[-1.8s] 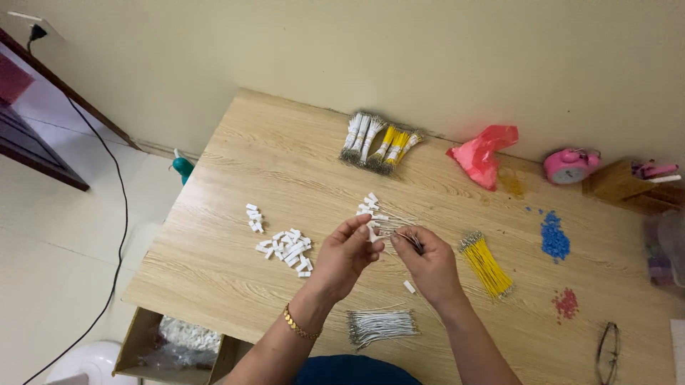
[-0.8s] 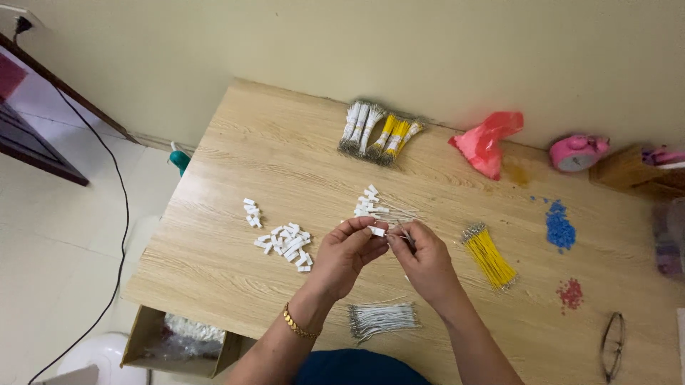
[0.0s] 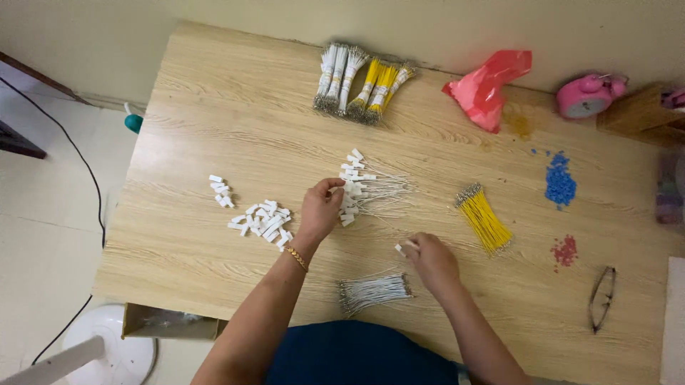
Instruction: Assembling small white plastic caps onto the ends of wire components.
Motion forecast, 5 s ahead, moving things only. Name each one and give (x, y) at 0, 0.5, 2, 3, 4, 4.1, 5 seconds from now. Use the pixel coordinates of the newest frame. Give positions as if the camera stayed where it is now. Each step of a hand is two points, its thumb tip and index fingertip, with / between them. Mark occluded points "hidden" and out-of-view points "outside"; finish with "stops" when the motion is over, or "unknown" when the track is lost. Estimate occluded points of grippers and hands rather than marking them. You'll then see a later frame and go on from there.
small bunch of white wires: (413, 246) (391, 241) hidden (386, 234) (379, 246) (378, 242) (359, 221)
white wire with cap: (400, 249) (373, 235) (343, 226) hidden hidden hidden hidden
white plastic cap: hidden hidden hidden (339, 217) (348, 233) (347, 231) (342, 216)
left hand: (342, 191)/(343, 186) (371, 243)/(378, 226) (292, 218)/(292, 208) (330, 219)/(338, 203) (340, 237)/(342, 221) (339, 236)/(340, 220) (280, 217)/(279, 210)
right hand: (403, 248)/(412, 244) (377, 249)/(378, 248) (340, 232)/(345, 229) (371, 239)/(376, 231) (365, 251)/(371, 242) (366, 248)/(373, 239) (359, 224)/(362, 222)

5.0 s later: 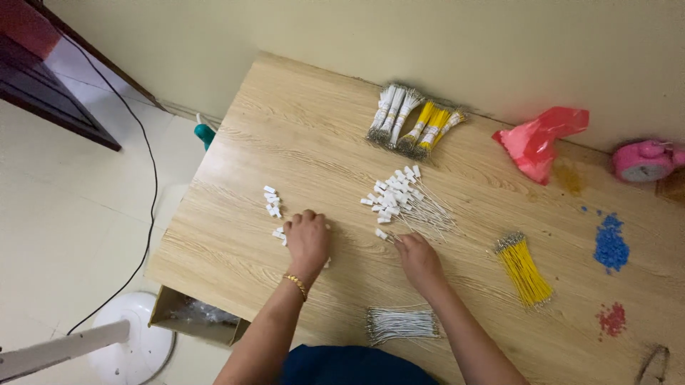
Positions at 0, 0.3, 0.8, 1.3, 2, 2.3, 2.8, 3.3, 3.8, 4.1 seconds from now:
small bunch of white wires: (397, 241) (413, 234) (431, 243) (432, 249) (429, 256) (423, 257) (416, 249) (401, 243) (396, 233) (412, 230)
white plastic cap: hidden hidden (396, 255) (400, 259) (395, 241) (398, 243) (396, 241) (385, 239) (382, 230) (379, 237)
left hand: (322, 226)/(321, 219) (317, 227)/(315, 224) (394, 242)/(401, 239) (397, 244)/(404, 246) (380, 232)/(390, 230) (386, 236)/(394, 234) (383, 232)/(386, 233) (376, 231)/(377, 233) (360, 226)/(351, 213) (322, 230)/(315, 226)
right hand: (397, 244)/(399, 242) (405, 236)/(407, 232) (417, 248)/(413, 242) (421, 253)/(419, 247) (415, 259)/(419, 249) (407, 258)/(411, 249) (404, 251)/(410, 248) (391, 245)/(397, 244) (394, 237)/(394, 236) (407, 234)/(409, 226)

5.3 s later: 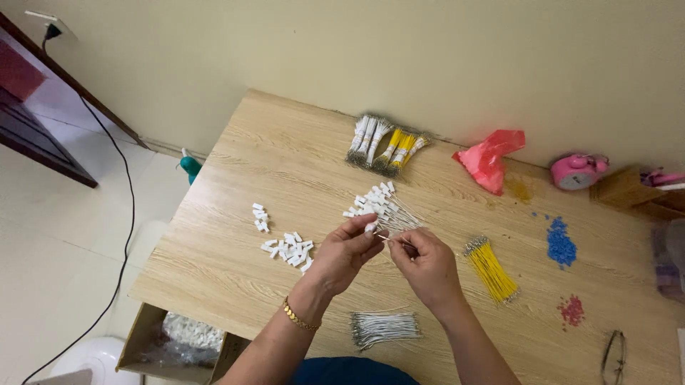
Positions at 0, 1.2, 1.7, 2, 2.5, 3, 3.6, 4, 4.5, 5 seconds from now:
small bunch of white wires: (401, 243) (390, 237) (378, 247) (387, 237) (392, 240) (399, 242) (402, 243) (403, 241) (400, 237) (383, 240)
white plastic cap: (370, 228) (375, 231) (365, 244) (361, 245) (361, 245) hidden hidden hidden hidden hidden
left hand: (371, 235)/(376, 218) (367, 233)/(368, 230) (281, 207)/(268, 192) (285, 219)/(286, 216) (326, 215)/(331, 210) (354, 218)/(374, 216) (360, 223)/(371, 218) (368, 226)/(376, 219) (368, 228)/(376, 222) (359, 232)/(365, 230)
right hand: (390, 246)/(395, 242) (385, 238)/(388, 238) (380, 247)/(378, 245) (385, 241)/(389, 234) (386, 244)/(386, 239) (386, 244)/(389, 237) (392, 245)/(397, 238) (394, 243)/(399, 236) (393, 239)/(395, 233) (376, 239)/(378, 238)

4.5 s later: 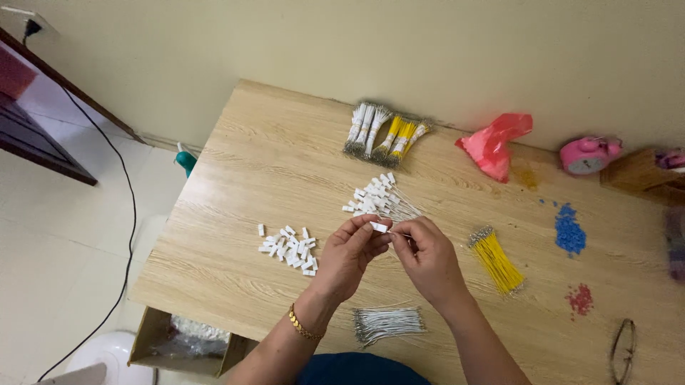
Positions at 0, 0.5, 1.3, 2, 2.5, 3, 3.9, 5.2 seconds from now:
small bunch of white wires: (401, 234) (385, 235) (386, 255) (387, 270) (403, 250) (405, 248) (403, 244) (391, 229)
white plastic cap: (379, 227) (368, 231) (361, 235) (361, 235) hidden hidden hidden hidden
white plastic cap: hidden hidden hidden (340, 236) hidden hidden (375, 237) (344, 232)
left hand: (367, 225)/(376, 218) (360, 227)/(365, 224) (311, 225)/(300, 227) (337, 239)/(340, 235) (371, 246)/(376, 242) (375, 242)/(380, 245) (367, 238)/(374, 227) (293, 230)/(289, 219)
right hand: (394, 237)/(396, 231) (377, 235)/(379, 233) (376, 259)/(379, 259) (387, 274)/(387, 274) (390, 251)/(391, 249) (389, 250)/(389, 247) (389, 248)/(391, 242) (386, 231)/(388, 224)

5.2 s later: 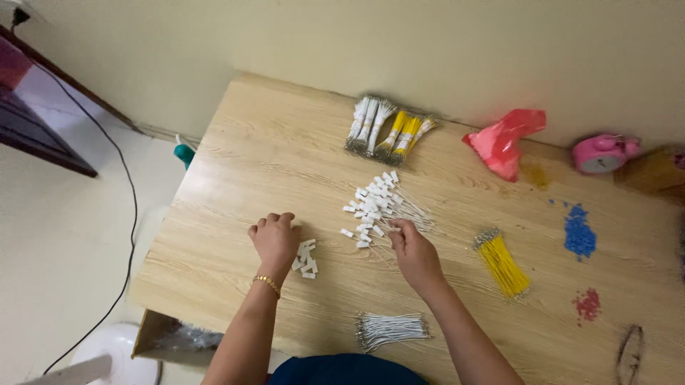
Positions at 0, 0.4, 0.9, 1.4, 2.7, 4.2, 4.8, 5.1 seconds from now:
small bunch of white wires: (396, 229) (413, 236) (415, 249) (416, 246) (413, 255) (399, 239) (421, 254) (421, 258)
white plastic cap: hidden hidden hidden (387, 254) (382, 241) (348, 235) hidden hidden
left hand: (295, 228)/(290, 217) (354, 229)/(357, 215) (381, 242)/(386, 240) (381, 241)/(389, 234) (370, 236)/(379, 226) (335, 224)/(333, 214) (373, 232)/(382, 223) (373, 232)/(380, 226)
right hand: (391, 232)/(393, 224) (403, 240)/(405, 234) (399, 255)/(398, 248) (402, 253)/(402, 243) (397, 256)/(402, 253) (391, 242)/(393, 240) (405, 257)/(406, 252) (404, 258)/(410, 255)

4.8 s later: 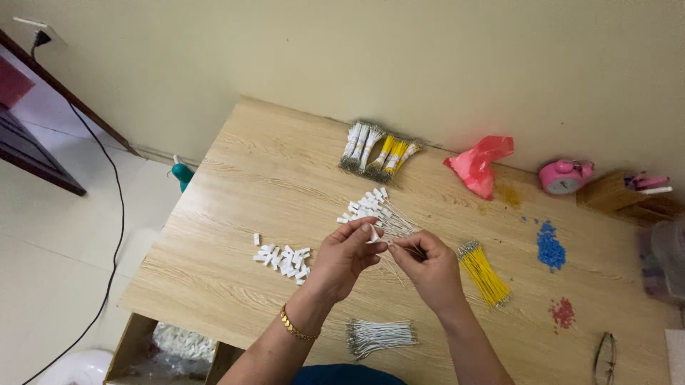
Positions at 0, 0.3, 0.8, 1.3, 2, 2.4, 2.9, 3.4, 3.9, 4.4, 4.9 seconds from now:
small bunch of white wires: (408, 248) (408, 249) (403, 246) (401, 248) (379, 247) (377, 241) (401, 242) (410, 244) (407, 240) (397, 241) (377, 246)
white plastic cap: (374, 234) (380, 234) (379, 233) (381, 238) (359, 248) (342, 240) hidden hidden hidden hidden hidden
white plastic cap: (256, 238) (256, 238) (256, 238) (256, 238) (256, 238) (296, 231) (361, 219) (386, 232) (385, 231) (383, 233) (360, 248)
left hand: (366, 228)/(373, 221) (366, 227)/(372, 224) (367, 230)/(372, 226) (367, 233)/(371, 230) (350, 234)/(341, 228) (258, 234)/(258, 234) (361, 225)/(362, 215) (370, 228)/(376, 222) (371, 229)/(374, 223) (373, 231)/(371, 227) (315, 247)/(312, 238)
right hand: (394, 250)/(395, 247) (394, 249)/(399, 247) (394, 247)/(398, 243) (390, 247)/(390, 239) (375, 248)/(377, 246) (376, 245)/(375, 239) (390, 242)/(389, 237) (399, 245)/(402, 240) (398, 245)/(399, 240) (389, 242)/(394, 239) (376, 250)/(378, 245)

